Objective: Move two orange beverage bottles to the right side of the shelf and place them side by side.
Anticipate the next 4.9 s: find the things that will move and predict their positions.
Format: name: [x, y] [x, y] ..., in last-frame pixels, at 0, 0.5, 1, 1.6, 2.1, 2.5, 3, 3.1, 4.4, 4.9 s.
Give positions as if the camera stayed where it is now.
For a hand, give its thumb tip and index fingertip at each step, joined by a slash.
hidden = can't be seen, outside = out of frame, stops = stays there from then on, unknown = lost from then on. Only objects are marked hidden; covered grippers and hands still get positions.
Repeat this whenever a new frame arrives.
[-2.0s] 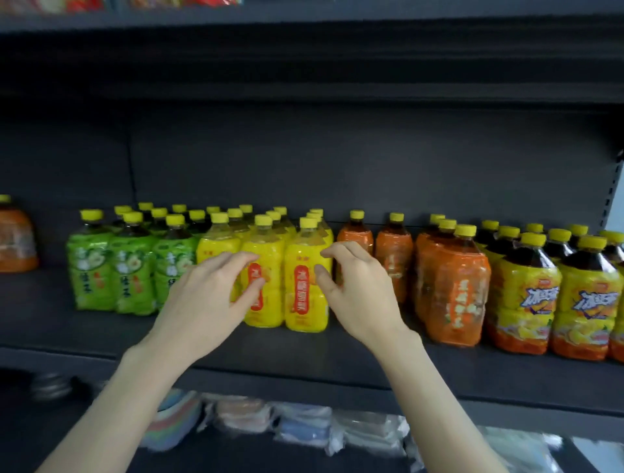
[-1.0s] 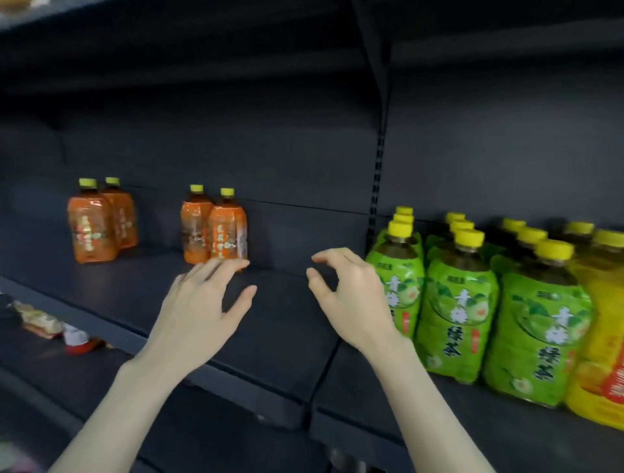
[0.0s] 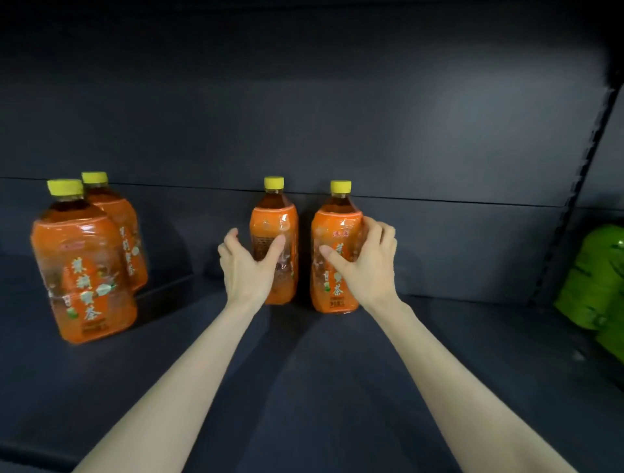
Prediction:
orange tea bottle with yellow cap: [275, 244] [280, 245] [268, 251] [266, 254] [317, 262] outside hidden hidden outside outside
orange tea bottle with yellow cap: [337, 250] [339, 249] [334, 257] [335, 261] [418, 288] outside hidden hidden outside outside
left hand: [282, 236]/[234, 226] [283, 226]/[268, 231] [252, 231]/[253, 231] [266, 238]/[258, 236] [314, 234]/[312, 230] unknown
right hand: [321, 245]/[361, 217] [310, 238]/[353, 220] [288, 240]/[338, 235] [304, 243]/[342, 233] [395, 252]/[431, 250] unknown

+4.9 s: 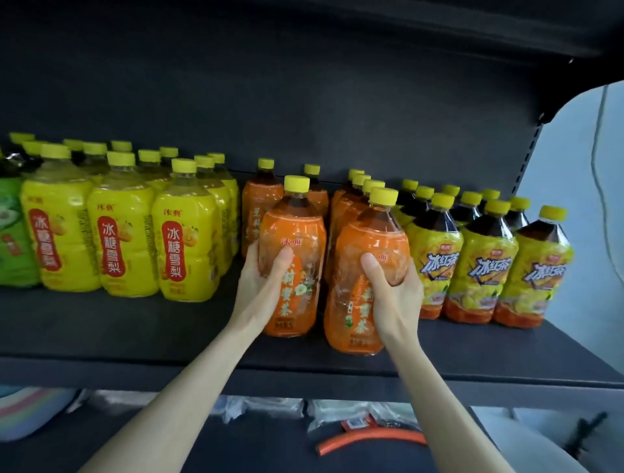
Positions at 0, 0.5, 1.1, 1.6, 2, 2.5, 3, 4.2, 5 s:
orange tea bottle with yellow cap: [292, 261] [294, 257] [304, 235] [306, 229] [306, 229] [296, 207] stops
orange tea bottle with yellow cap: [368, 275] [372, 275] [365, 274] [364, 271] [365, 272] [313, 271] [306, 255] [310, 247] [169, 254]
left hand: [290, 249]/[272, 229] [288, 248]/[267, 234] [301, 230]/[278, 222] [302, 225]/[281, 216] [301, 234]/[281, 228] [296, 246]/[293, 235] [313, 243]/[288, 225] [314, 237]/[292, 228] outside
right hand: [365, 257]/[377, 244] [368, 253]/[381, 247] [365, 252]/[381, 250] [365, 250]/[377, 249] [366, 253]/[384, 247] [329, 247]/[335, 247] [350, 237]/[384, 202] [352, 245]/[379, 202] outside

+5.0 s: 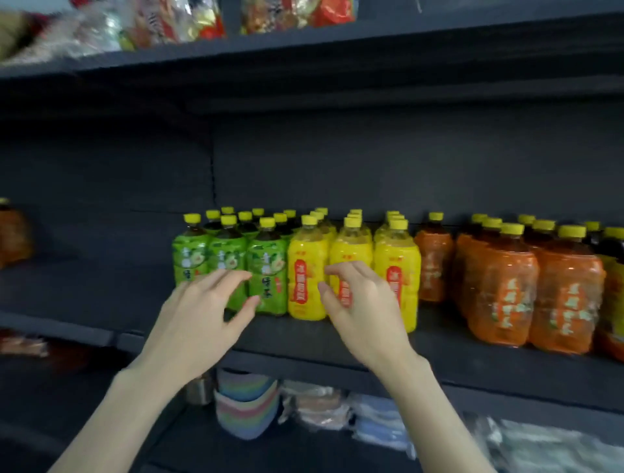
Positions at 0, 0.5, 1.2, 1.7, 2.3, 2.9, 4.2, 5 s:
orange tea bottle with yellow cap: hidden outside outside outside [5, 238] [16, 235] outside [91, 285]
orange tea bottle with yellow cap: hidden [7, 227] [7, 227] [7, 227] [7, 227] [1, 232] outside [153, 275]
left hand: [260, 296]/[251, 277] [34, 271]/[50, 256] outside outside outside outside outside [116, 234]/[154, 251]
right hand: [320, 278]/[324, 267] [108, 262]/[120, 247] outside/[5, 237] outside outside/[18, 220] [1, 225]/[24, 227] outside [103, 257]/[146, 295]

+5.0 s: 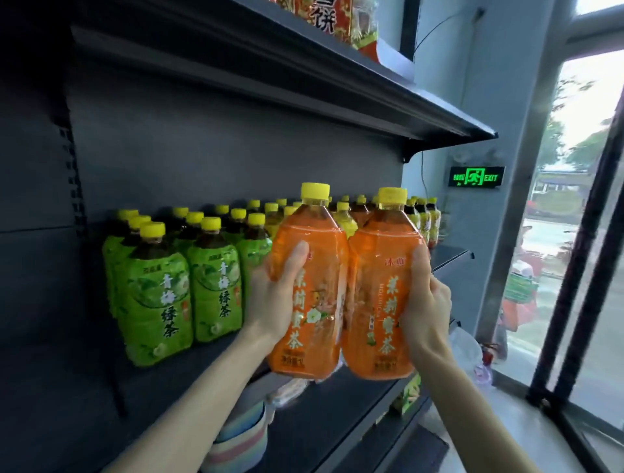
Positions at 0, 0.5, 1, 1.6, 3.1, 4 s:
orange tea bottle with yellow cap: [383, 289] [448, 248] [419, 233] [405, 237] stops
orange tea bottle with yellow cap: [308, 286] [408, 247] [397, 235] [396, 238] [376, 234] [371, 212]
left hand: [305, 246]/[315, 257] [408, 221]/[401, 231] [401, 219]/[382, 221] [400, 226]/[376, 228] [367, 256]/[368, 221] [410, 228]/[401, 218]
right hand: [418, 250]/[387, 285] [466, 225]/[442, 248] [429, 214]/[417, 230] [419, 222]/[399, 235] [414, 225]/[403, 228] [418, 222]/[404, 229]

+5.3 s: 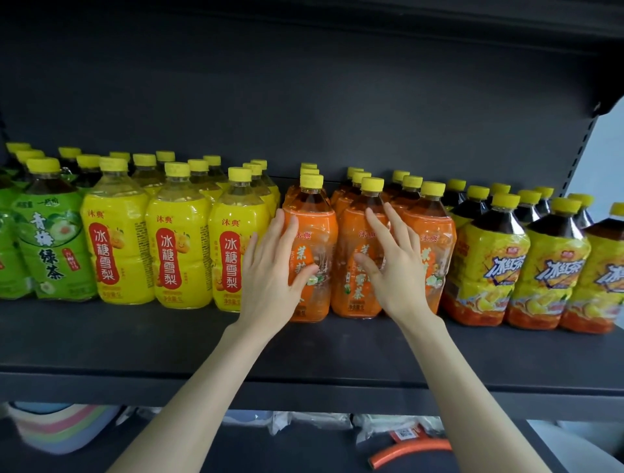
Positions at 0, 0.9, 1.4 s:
left hand: [317, 260]/[291, 213] [311, 261]/[288, 216] [297, 237]/[290, 221]
right hand: [359, 250]/[370, 206] [357, 250]/[369, 206] [362, 223]/[368, 206]

